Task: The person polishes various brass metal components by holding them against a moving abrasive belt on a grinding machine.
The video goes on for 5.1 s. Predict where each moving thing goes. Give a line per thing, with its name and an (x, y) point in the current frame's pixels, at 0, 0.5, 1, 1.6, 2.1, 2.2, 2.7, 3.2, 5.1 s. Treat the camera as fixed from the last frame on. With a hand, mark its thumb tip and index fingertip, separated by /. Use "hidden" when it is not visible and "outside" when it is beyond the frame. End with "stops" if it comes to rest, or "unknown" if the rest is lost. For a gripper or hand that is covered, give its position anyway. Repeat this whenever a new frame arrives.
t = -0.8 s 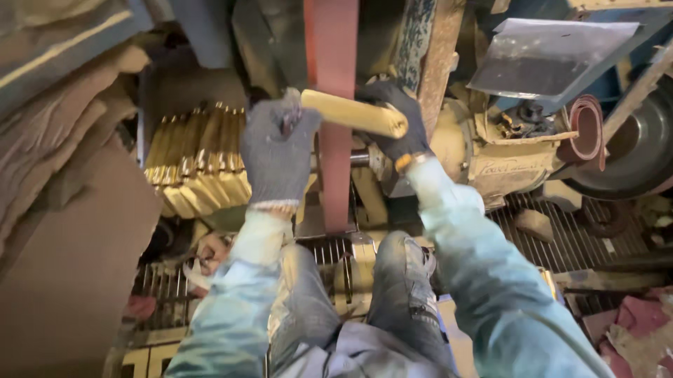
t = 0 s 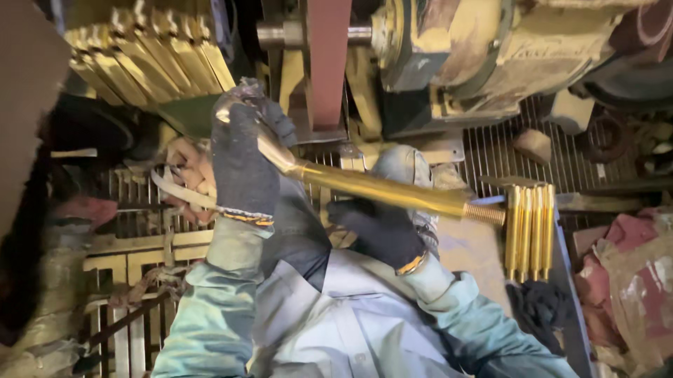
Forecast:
L-shaped brass rod with flat arm: (363, 186) (350, 139) (345, 128) (340, 130) (344, 128) (345, 130) (401, 145) (314, 193) (277, 140)
left hand: (244, 108)/(255, 95) (298, 167)/(299, 139) (300, 136)/(310, 136) (291, 127)/(309, 135) (297, 131)/(312, 136) (298, 131)/(315, 138) (338, 204)/(344, 175) (315, 177)/(325, 175) (281, 130)/(291, 129)
right hand: (342, 216)/(341, 192) (361, 131)/(354, 132) (353, 127)/(348, 126) (348, 118)/(340, 129) (340, 137)/(343, 118) (338, 144)/(338, 117) (401, 157)/(375, 143) (362, 200)/(349, 157) (336, 154)/(328, 141)

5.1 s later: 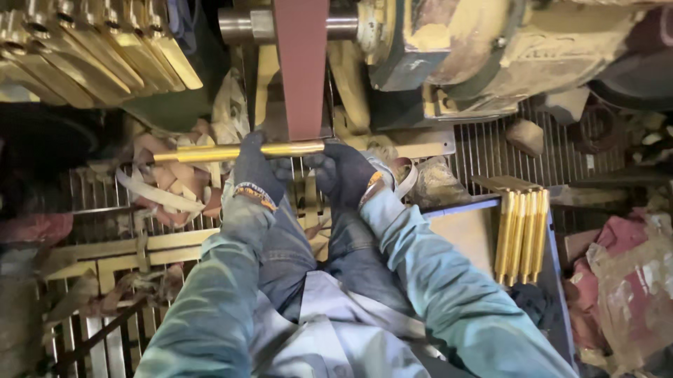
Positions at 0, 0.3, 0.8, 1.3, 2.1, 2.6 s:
L-shaped brass rod with flat arm: (258, 151) (281, 193) (262, 146) (257, 137) (261, 182) (100, 116)
left hand: (262, 137)/(273, 134) (297, 202)/(289, 176) (261, 137)/(268, 132) (277, 145)/(274, 123) (309, 221)/(309, 196) (197, 190)/(196, 175)
right hand: (324, 169)/(315, 153) (364, 218)/(356, 196) (320, 168)/(323, 147) (319, 163)/(313, 148) (371, 169)/(368, 163) (329, 193)/(323, 176)

